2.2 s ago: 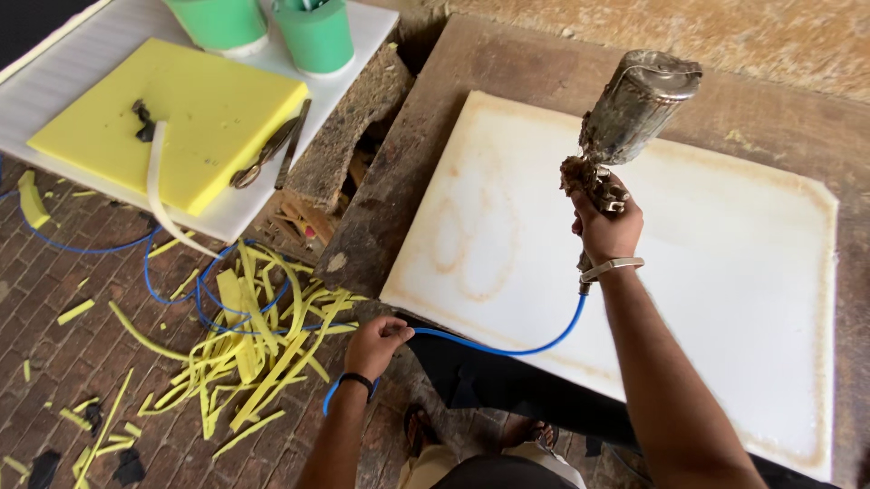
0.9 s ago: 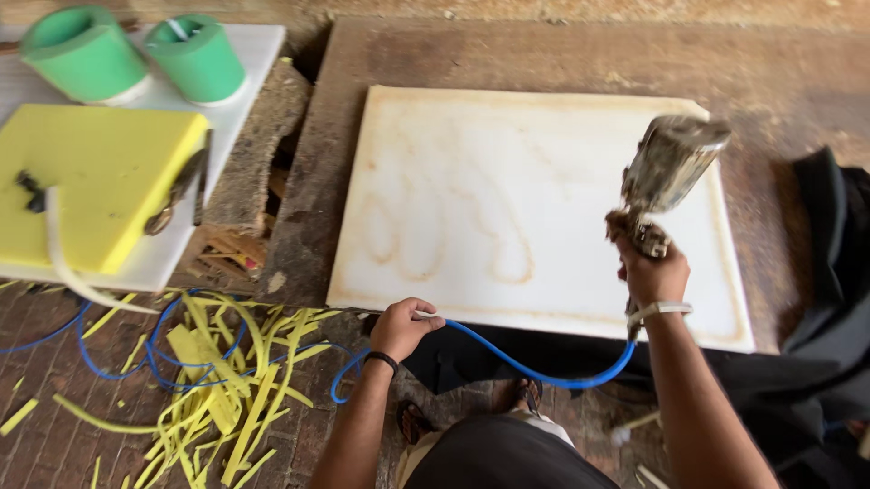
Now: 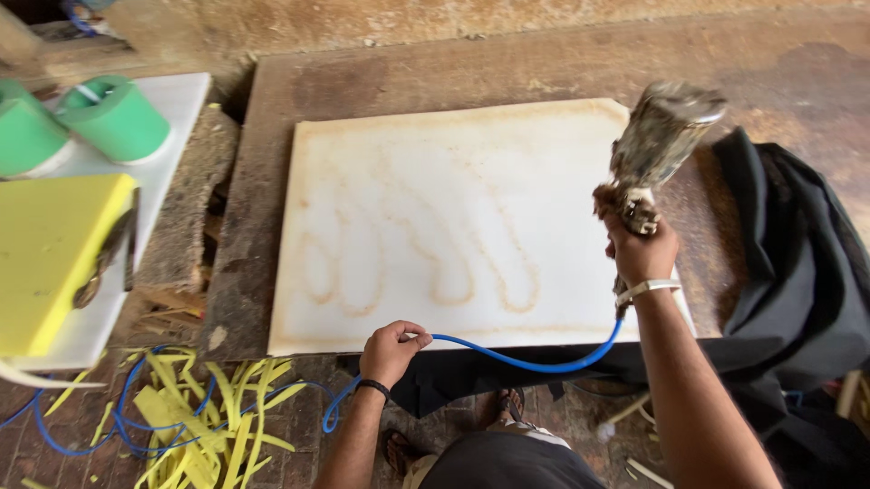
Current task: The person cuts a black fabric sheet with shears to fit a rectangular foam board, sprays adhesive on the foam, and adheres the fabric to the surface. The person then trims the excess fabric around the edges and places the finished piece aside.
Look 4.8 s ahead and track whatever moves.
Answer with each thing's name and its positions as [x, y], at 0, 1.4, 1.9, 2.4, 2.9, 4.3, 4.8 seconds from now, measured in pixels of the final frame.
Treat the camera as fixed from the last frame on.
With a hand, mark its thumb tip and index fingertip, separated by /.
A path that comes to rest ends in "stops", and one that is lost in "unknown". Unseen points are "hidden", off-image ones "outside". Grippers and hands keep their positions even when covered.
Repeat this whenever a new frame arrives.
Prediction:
metal spray gun: [642, 174] [712, 268] [727, 211] [548, 278] [428, 273] [546, 195] [610, 242]
blue air hose: [487, 353] [558, 381] [537, 359] [463, 413] [349, 459] [429, 371] [499, 371]
left hand: [430, 338]/[422, 336] [520, 340]/[509, 325] [479, 332]/[466, 322] [430, 379]/[419, 359] [289, 432]/[277, 420] [374, 348]/[365, 344] [457, 334]/[446, 317]
right hand: [606, 217]/[616, 211] [682, 303]/[688, 311] [679, 245]/[702, 227] [541, 334]/[544, 319] [409, 325]/[423, 293] [517, 244]/[537, 215] [596, 291]/[603, 273]

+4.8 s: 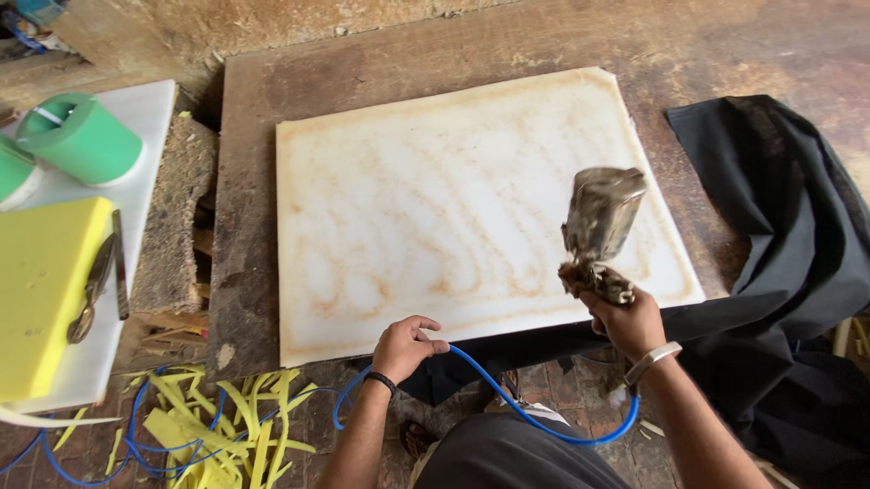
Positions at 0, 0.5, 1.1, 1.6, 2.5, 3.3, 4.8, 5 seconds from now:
metal spray gun: [598, 244] [662, 183] [744, 174] [735, 267] [394, 167] [155, 247] hidden hidden
blue air hose: [492, 384] [504, 351] [525, 350] [549, 414] [354, 377] [250, 413] [312, 452] [312, 452]
black fabric sheet: [788, 265] [788, 265] [788, 265] [788, 265] hidden hidden [800, 284] [807, 295]
left hand: [448, 347]/[436, 330] [456, 325]/[445, 317] [482, 328]/[470, 321] [514, 362]/[502, 341] [252, 392]/[249, 387] [156, 464]/[169, 460] [557, 402]/[555, 395] [556, 426]/[552, 418]
right hand: [586, 296]/[593, 277] [627, 235]/[647, 205] [686, 222]/[709, 196] [692, 316]/[695, 315] [387, 210]/[400, 196] [199, 282]/[211, 259] [674, 308]/[681, 307] [671, 328]/[669, 334]

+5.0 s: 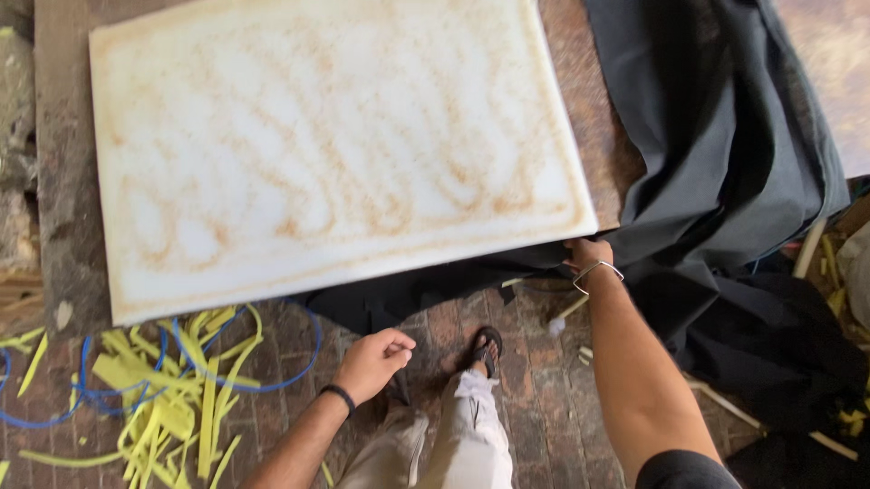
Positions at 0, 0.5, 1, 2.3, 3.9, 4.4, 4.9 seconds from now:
black fabric sheet: [707, 190] [610, 339] outside outside [367, 164] [299, 31] outside
left hand: [407, 356]/[408, 348] [495, 406]/[484, 379] [411, 410]/[406, 393] [212, 433]/[207, 423] outside outside [31, 62]/outside
right hand: [569, 240]/[570, 246] [541, 379]/[533, 367] [765, 488]/[759, 462] outside unknown

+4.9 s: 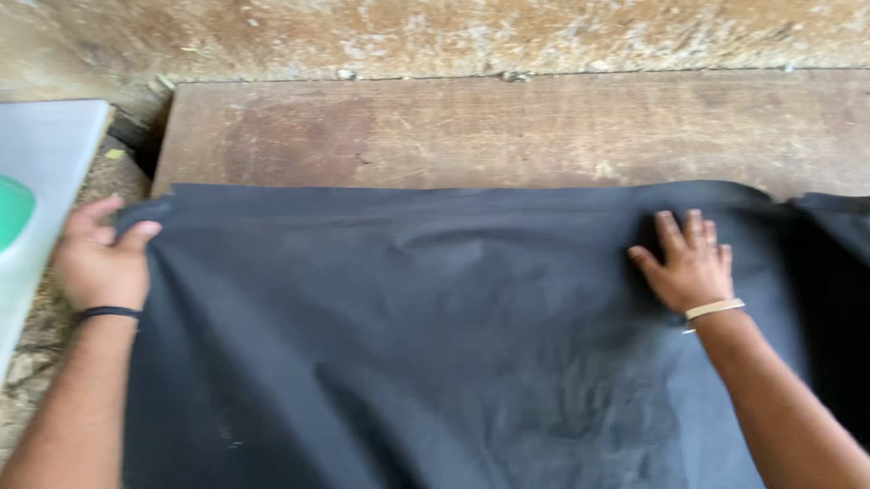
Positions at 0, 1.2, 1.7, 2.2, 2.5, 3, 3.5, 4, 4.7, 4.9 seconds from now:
black fabric sheet: [503, 340] [434, 373] [396, 414] [418, 378] [408, 372] [599, 381] [599, 381] [584, 367] [601, 338] [616, 334]
left hand: [156, 235]/[116, 214] outside outside outside outside [314, 376]/[298, 325] [466, 460]/[469, 398] outside/[529, 475] outside outside
right hand: [633, 249]/[667, 210] [304, 280]/[312, 242] [345, 323]/[356, 283] outside/[211, 481] [253, 314]/[264, 266] [285, 291]/[295, 246] outside outside outside outside

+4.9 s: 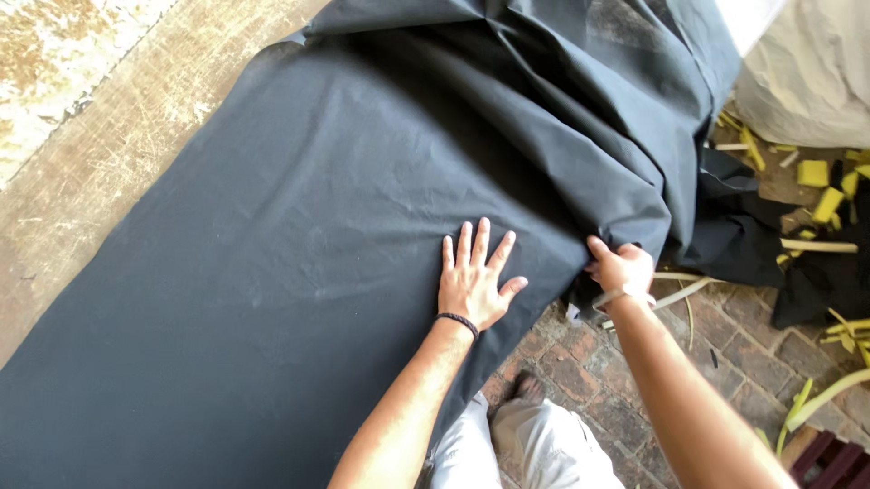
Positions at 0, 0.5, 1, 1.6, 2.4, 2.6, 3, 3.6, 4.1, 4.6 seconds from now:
black fabric sheet: [408, 204] [405, 224] [397, 225] stops
left hand: [524, 280]/[509, 231] [570, 257]/[545, 221] [359, 301]/[322, 277] [255, 159]/[221, 137] [335, 194]/[288, 170] [418, 266]/[372, 235] [461, 366]/[412, 343] outside outside [59, 348]/[10, 345]
right hand: [591, 238]/[600, 259] [590, 250]/[607, 281] [395, 348]/[365, 308] [276, 103]/[281, 60] [409, 221]/[438, 159] [476, 297]/[503, 233] [481, 317]/[494, 255] [271, 449]/[249, 396] [160, 410]/[143, 364] [83, 366]/[67, 321]

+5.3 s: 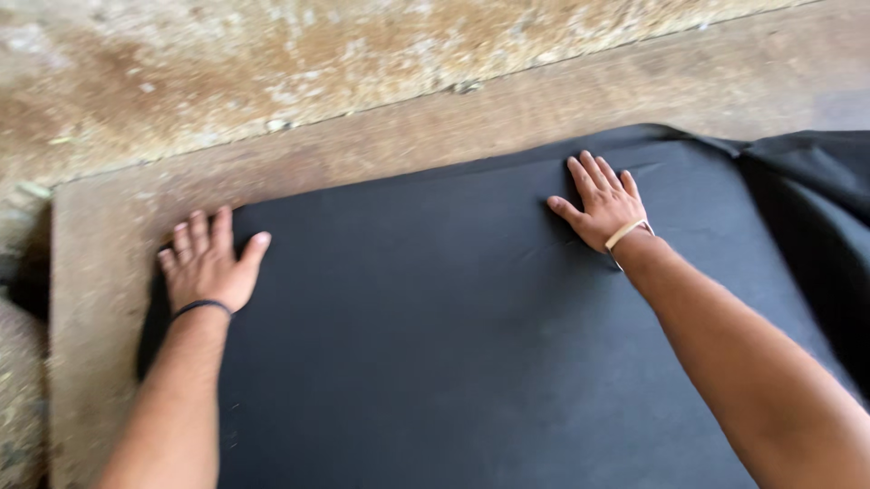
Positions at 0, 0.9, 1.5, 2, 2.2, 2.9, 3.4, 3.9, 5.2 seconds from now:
black fabric sheet: [571, 333] [571, 333] [571, 333] [571, 333] [571, 333] [556, 365] [495, 389] [505, 331] [505, 331]
left hand: [260, 237]/[217, 208] [675, 352]/[638, 296] outside outside outside outside outside outside [233, 214]/[208, 190]
right hand: [547, 200]/[570, 157] [706, 249]/[754, 216] outside outside outside outside outside outside [285, 221]/[309, 177]

